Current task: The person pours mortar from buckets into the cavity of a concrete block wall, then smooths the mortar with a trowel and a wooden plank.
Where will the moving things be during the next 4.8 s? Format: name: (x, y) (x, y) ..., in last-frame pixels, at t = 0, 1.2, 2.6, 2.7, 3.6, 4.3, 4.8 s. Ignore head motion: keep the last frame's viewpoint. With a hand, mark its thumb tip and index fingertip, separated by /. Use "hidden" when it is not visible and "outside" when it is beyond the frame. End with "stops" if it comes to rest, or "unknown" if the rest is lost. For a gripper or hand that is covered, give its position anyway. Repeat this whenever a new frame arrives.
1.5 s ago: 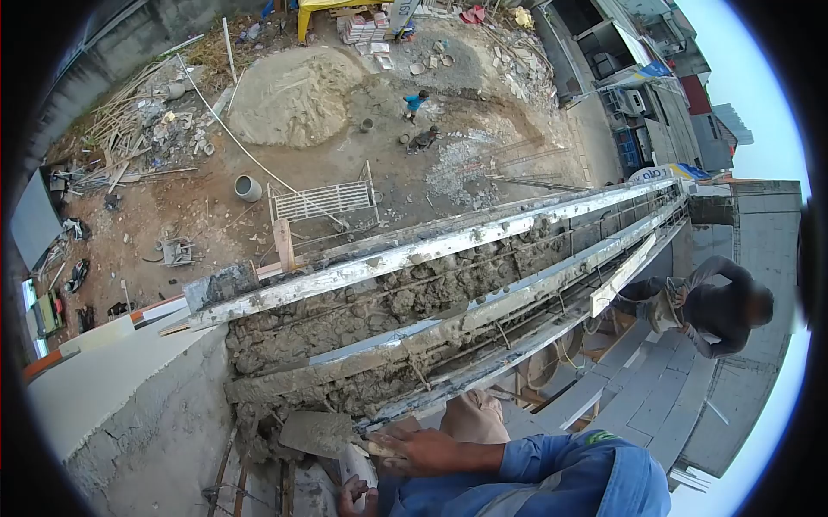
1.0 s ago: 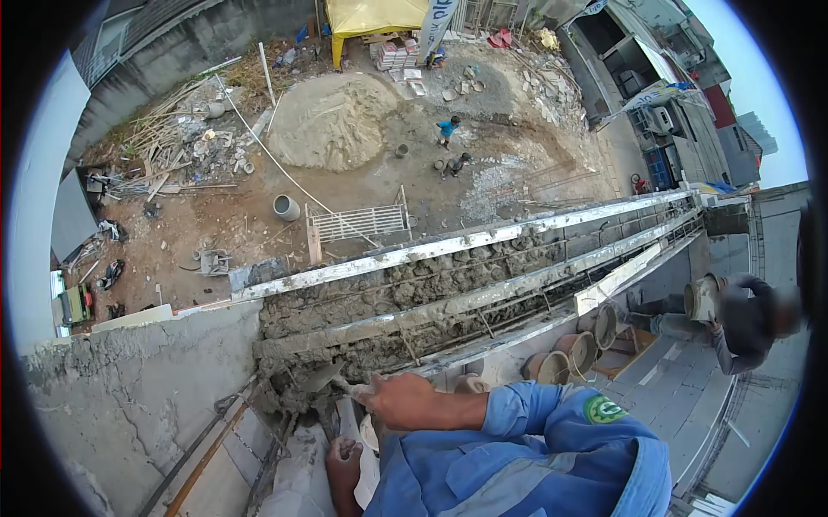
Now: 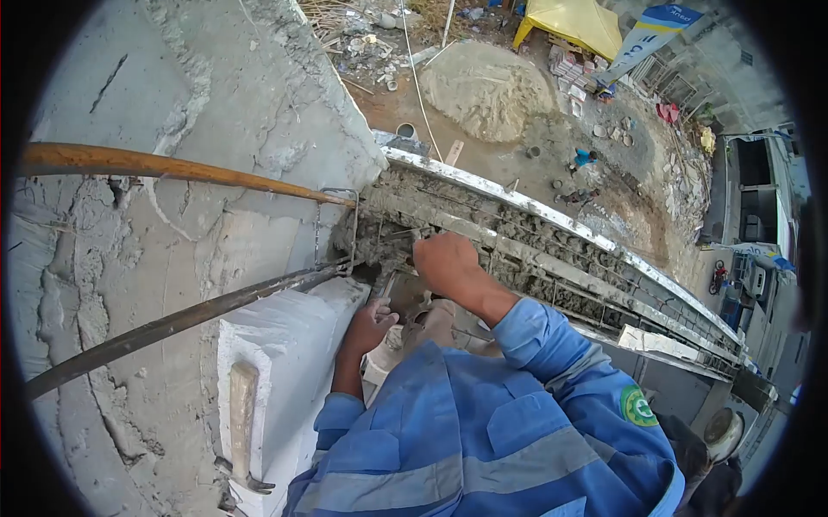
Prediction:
trowel with wooden handle: (406, 239) (403, 252) (408, 242) (399, 245) (457, 272) (547, 303) (550, 307)
left hand: (396, 318)/(386, 302) (392, 343)/(381, 326) (407, 335)/(397, 321) (406, 339)/(396, 325) (395, 338)/(386, 326) (434, 367)/(427, 353) (447, 408)/(435, 396)
right hand: (423, 267)/(425, 266) (409, 276)/(411, 275) (407, 272)/(415, 260) (392, 276)/(401, 264) (487, 313)/(488, 278) (568, 324)/(580, 314) (630, 346)/(640, 328)

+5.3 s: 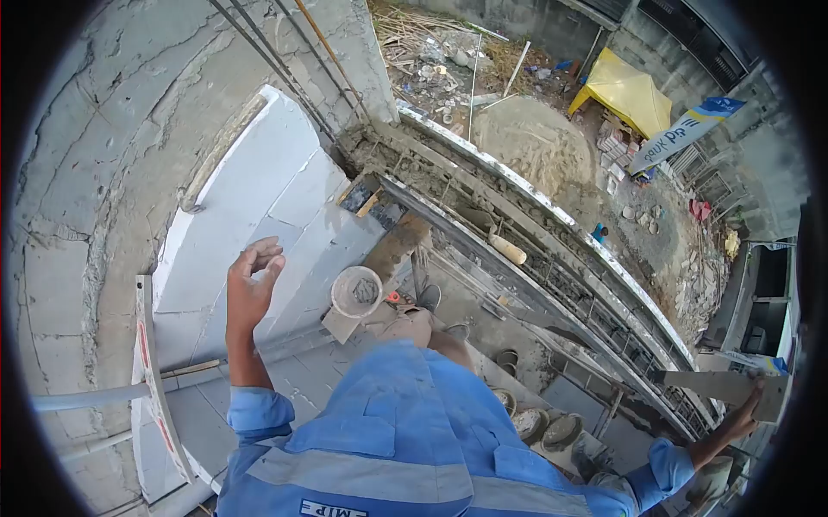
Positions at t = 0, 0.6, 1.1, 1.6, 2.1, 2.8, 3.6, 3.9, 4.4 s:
long wooden plank: (722, 389) (616, 132) (522, 85) (511, 96) (492, 91) (472, 92) (485, 86) (346, 112) (252, 200)
left hand: (277, 260)/(271, 241) (229, 158)/(206, 135) (255, 153)/(222, 130) (258, 151)/(223, 131) (260, 151)/(222, 134) (257, 150)/(221, 133) (256, 150)/(223, 135) (253, 157)/(224, 141) (264, 155)/(236, 141)

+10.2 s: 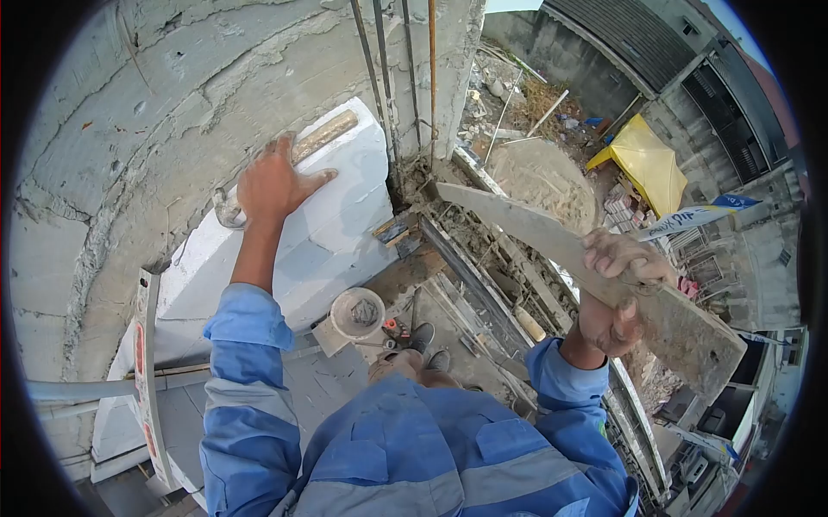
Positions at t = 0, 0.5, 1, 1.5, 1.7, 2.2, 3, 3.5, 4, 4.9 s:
long wooden plank: (595, 265) (642, 282) (614, 262) (632, 250) (625, 206) (625, 170) (538, 96) (517, 78) (532, 70) (622, 189)
right hand: (648, 346)/(665, 290) (717, 369)/(742, 310) (692, 325)/(703, 296) (719, 311)/(729, 274) (707, 223)/(710, 181) (792, 205)/(768, 132) (579, 60)/(604, 43) (524, 33)/(555, 22) (528, 27)/(552, 5) (740, 247)/(752, 158)

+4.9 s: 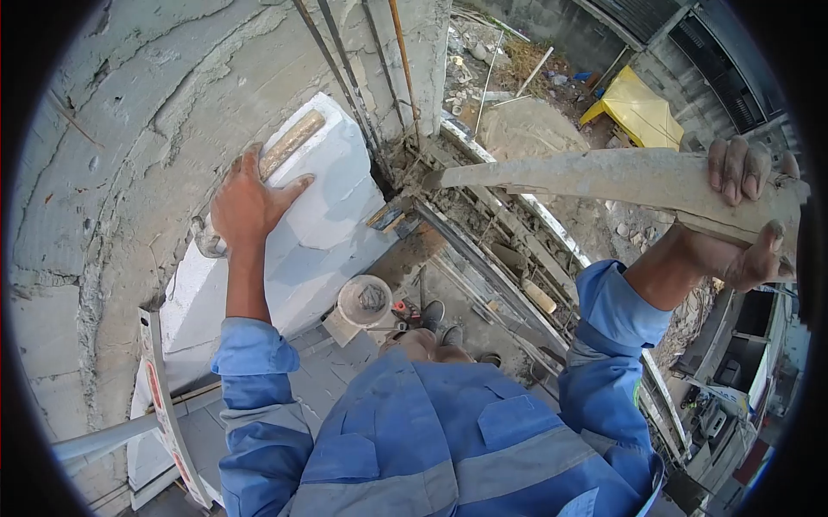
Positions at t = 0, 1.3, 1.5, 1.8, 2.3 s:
long wooden plank: (634, 177) (619, 188) (629, 182) (644, 215) (669, 237)
right hand: (765, 255)/(780, 149) (759, 214)/(714, 136) (768, 237)/(732, 158) (750, 261)/(722, 199) (776, 281)/(753, 207)

